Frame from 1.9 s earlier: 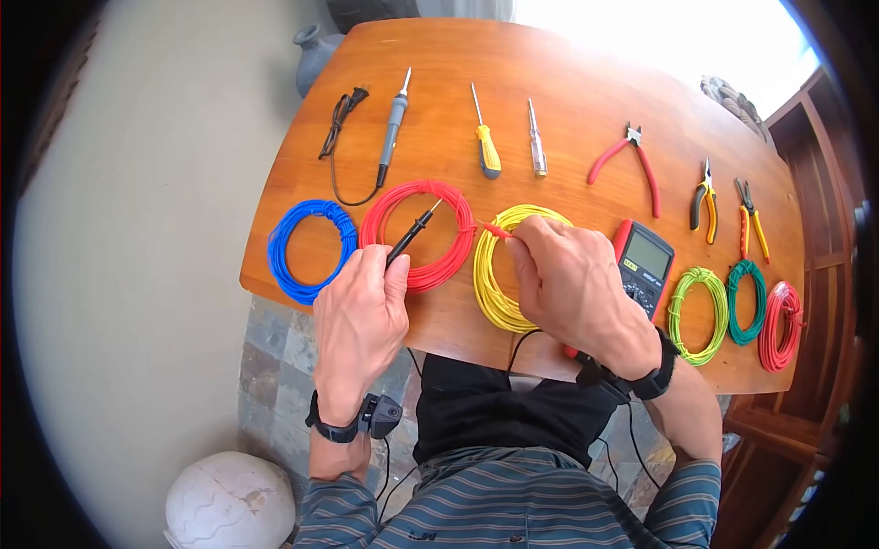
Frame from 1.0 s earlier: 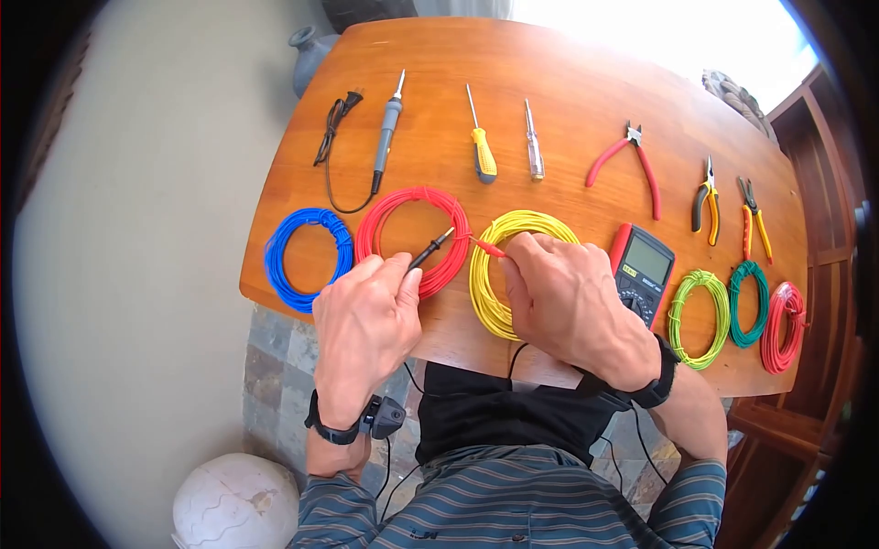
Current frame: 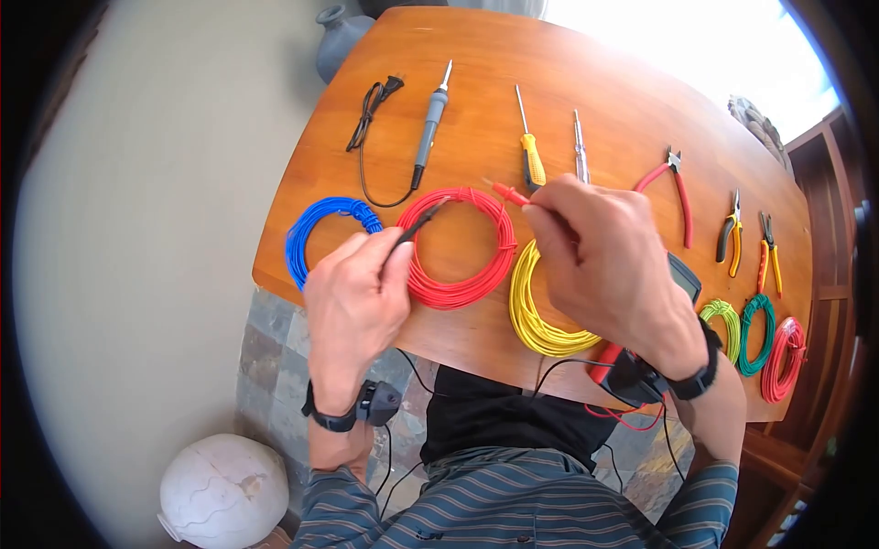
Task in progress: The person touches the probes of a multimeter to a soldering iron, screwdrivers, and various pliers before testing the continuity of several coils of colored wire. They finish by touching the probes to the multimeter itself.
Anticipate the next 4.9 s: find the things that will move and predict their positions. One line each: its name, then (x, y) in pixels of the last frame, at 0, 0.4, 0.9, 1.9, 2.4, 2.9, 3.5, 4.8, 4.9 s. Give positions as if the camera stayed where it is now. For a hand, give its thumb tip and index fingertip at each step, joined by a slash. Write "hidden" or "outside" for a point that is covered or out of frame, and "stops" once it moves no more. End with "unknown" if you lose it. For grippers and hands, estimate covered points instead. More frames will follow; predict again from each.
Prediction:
black multimeter probe: (413, 228) (424, 217) (373, 242) (254, 274) (308, 246) (322, 245) (360, 268) (557, 298) (554, 304)
red multimeter probe: (515, 198) (502, 225) (636, 192) (427, 206) (362, 216) (373, 228) hidden (693, 357) (695, 357)
left hand: (403, 245)/(396, 235) (422, 234)/(412, 236) (370, 260)/(362, 246) (261, 283)/(259, 273) (303, 262)/(298, 245) (315, 261)/(311, 252) (356, 279)/(351, 267) (540, 315)/(541, 302) (540, 320)/(542, 308)
right hand: (540, 211)/(549, 214) (521, 238)/(534, 243) (649, 220)/(654, 226) unknown

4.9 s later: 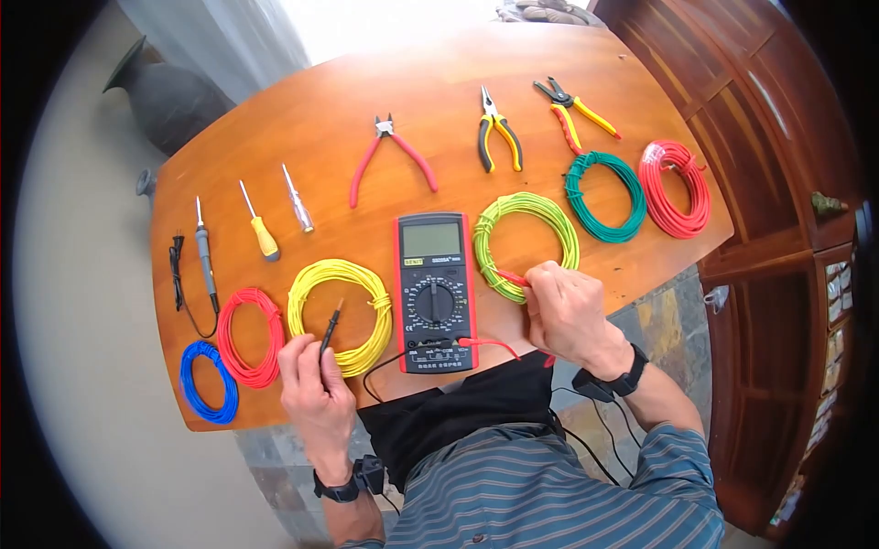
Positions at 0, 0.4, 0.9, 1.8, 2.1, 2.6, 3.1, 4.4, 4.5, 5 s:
black multimeter probe: (328, 334) (264, 370) (168, 253) (188, 236) (207, 223) (223, 215) (267, 181) (338, 133) (336, 124) (475, 116)
red multimeter probe: (515, 279) (629, 233) (212, 194) (209, 203) (234, 181) (256, 166) (296, 159) (446, 80) (483, 79) (507, 116)
left hand: (325, 352)/(318, 343) (265, 384)/(252, 372) (164, 262)/(164, 255) (181, 248)/(181, 246) (197, 235)/(197, 232) (216, 227)/(213, 229) (259, 196)/(254, 201) (327, 145)/(312, 156) (324, 135)/(307, 151) (465, 124)/(447, 133)
right hand: (530, 286)/(533, 285) (651, 241)/(642, 217) (221, 185)/(230, 187) (220, 197)/(229, 199) (247, 169)/(254, 173) (270, 156)/(277, 158) (312, 144)/(312, 150) (460, 81)/(471, 95) (492, 79)/(502, 95) (516, 115)/(523, 124)

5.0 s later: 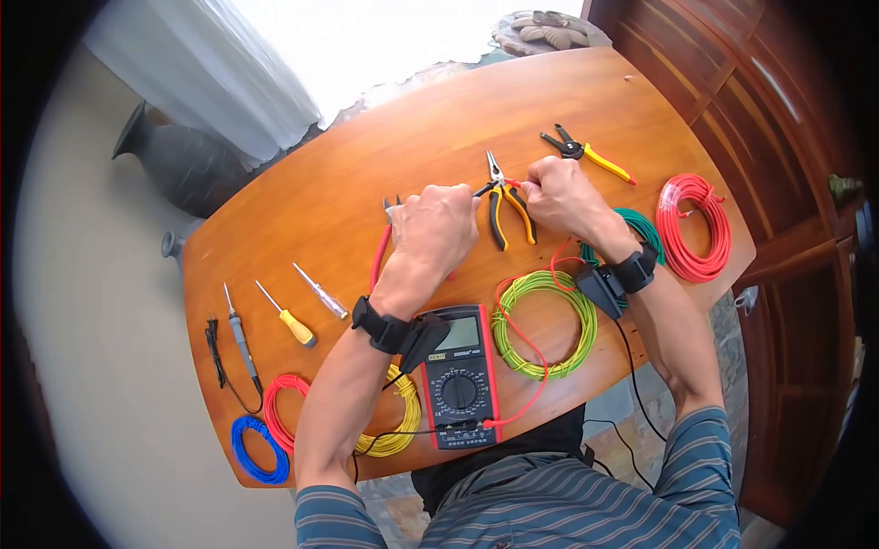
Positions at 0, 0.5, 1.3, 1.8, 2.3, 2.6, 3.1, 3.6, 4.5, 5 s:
black multimeter probe: (482, 191) (524, 161) (499, 104) (564, 157) (630, 227) (664, 272) (685, 206) (674, 211) (679, 220) (687, 230)
red multimeter probe: (515, 183) (588, 149) (656, 130) (698, 170) (726, 201) (738, 217) (723, 205) stops
left hand: (472, 203)/(456, 212) (514, 171)/(493, 182) (484, 119)/(465, 124) unknown
right hand: (524, 182)/(532, 188) (592, 151)/(598, 164) (664, 143)/(652, 161) (841, 198)/(819, 206) unknown

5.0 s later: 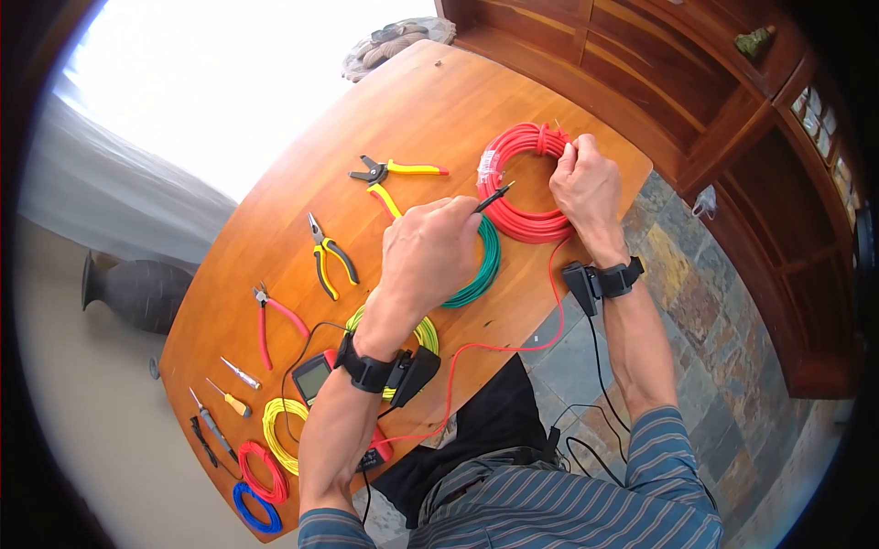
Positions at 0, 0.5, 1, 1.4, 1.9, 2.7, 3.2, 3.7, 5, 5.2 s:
black multimeter probe: (489, 200) (383, 221) (386, 267) (380, 287) (385, 268) (372, 269) (308, 353) (318, 368) (355, 407) (366, 403)
red multimeter probe: (566, 139) (562, 144) (475, 212) (437, 238) (431, 235) (435, 228) (375, 318) (361, 347) (368, 328) (387, 322)
left hand: (477, 218)/(472, 212) (365, 233)/(364, 225) (367, 279)/(367, 278) (362, 303)/(362, 300) (370, 281)/(370, 275) (358, 286)/(357, 280) (291, 369)/(288, 363) (306, 388)/(304, 379) (350, 424)/(344, 407) (363, 419)/(355, 399)
right hand: (565, 143)/(572, 153) (560, 149)/(564, 157) (484, 220)/(493, 219) (449, 244)/(461, 244) (441, 238)/(451, 241) (440, 234)/(454, 237) (391, 321)/(398, 317) (376, 349)/(383, 347) (376, 342)/(373, 328) (394, 328)/(393, 308)

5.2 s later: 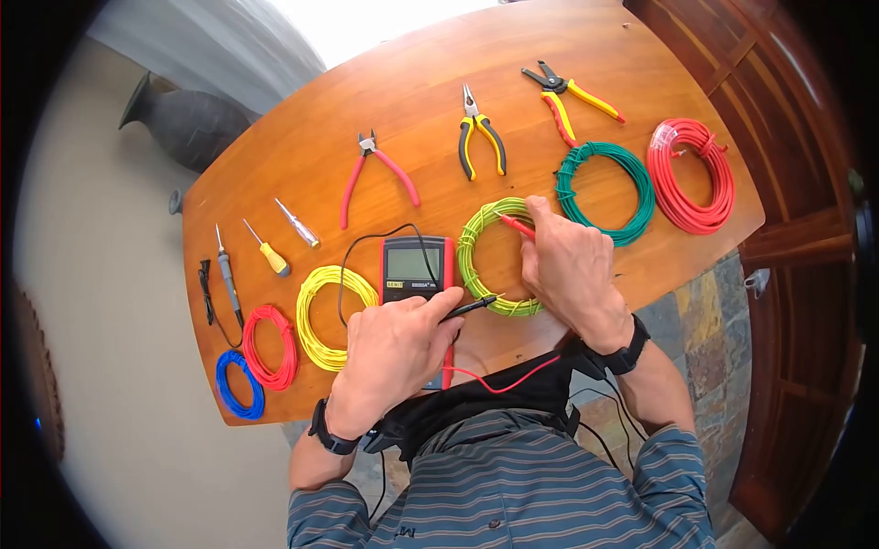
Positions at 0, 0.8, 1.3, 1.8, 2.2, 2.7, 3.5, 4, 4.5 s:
black multimeter probe: (467, 307) (457, 243) (467, 242) (467, 236) (445, 283) (165, 397) (359, 346) (370, 342) (375, 339)
red multimeter probe: (522, 229) (535, 217) (515, 217) (516, 217) (519, 218) (502, 209) (398, 329) (414, 333) (410, 328)
red and gray multimeter: (416, 307) (405, 309) (405, 305) (405, 305) (399, 302) (400, 309) stops
left hand: (455, 325)/(453, 299) (444, 266)/(432, 260) (457, 263)/(442, 263) (457, 261)/(442, 264) (427, 315)/(422, 290) (187, 413)/(168, 386) (348, 369)/(341, 350) (364, 364)/(358, 349) (368, 362)/(361, 348)
right hand: (526, 239)/(537, 218) (528, 228)/(550, 236) (519, 228)/(533, 235) (520, 230)/(533, 239) (521, 232)/(536, 241) (505, 224)/(521, 237) (414, 343)/(407, 329) (428, 347)/(430, 343) (422, 340)/(429, 341)

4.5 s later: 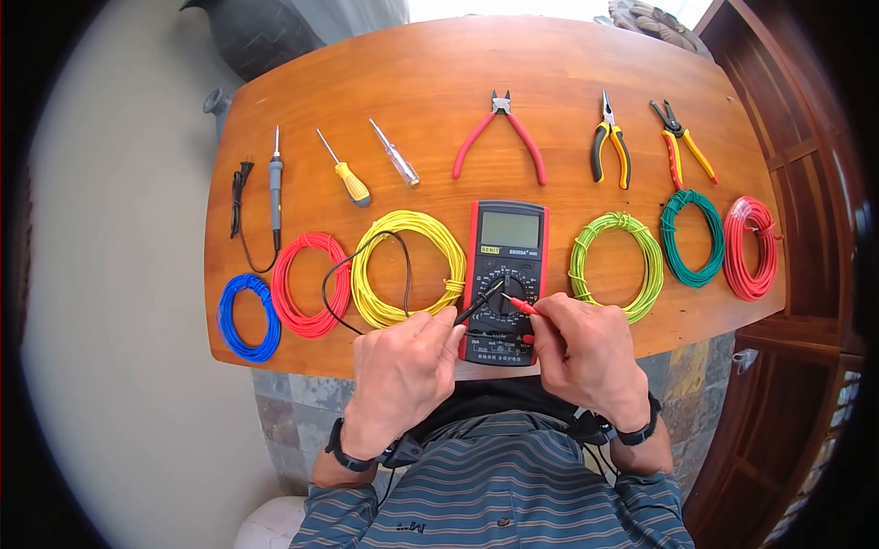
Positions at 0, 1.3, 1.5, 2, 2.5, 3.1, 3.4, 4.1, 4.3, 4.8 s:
black multimeter probe: (472, 307) (474, 308) (474, 309) (473, 308) (472, 310) (474, 317) (475, 318) (474, 317) (473, 318) (322, 245)
red multimeter probe: (525, 306) (534, 306) (534, 305) (531, 301) (531, 302) (532, 304) (531, 303) (529, 306) (535, 305) (469, 225)
left hand: (457, 331)/(452, 314) (454, 336)/(452, 321) (456, 336)/(452, 323) (455, 337)/(452, 325) (456, 340)/(448, 333) (459, 348)/(447, 346) (459, 348)/(447, 346) (459, 348)/(454, 336) (457, 348)/(450, 335) (318, 278)/(313, 256)
right hand: (535, 322)/(543, 325) (546, 316)/(564, 330) (547, 317)/(561, 327) (546, 312)/(564, 323) (546, 310)/(564, 324) (544, 312)/(563, 325) (546, 310)/(558, 322) (549, 325)/(558, 328) (551, 319)/(563, 326) (493, 244)/(497, 242)

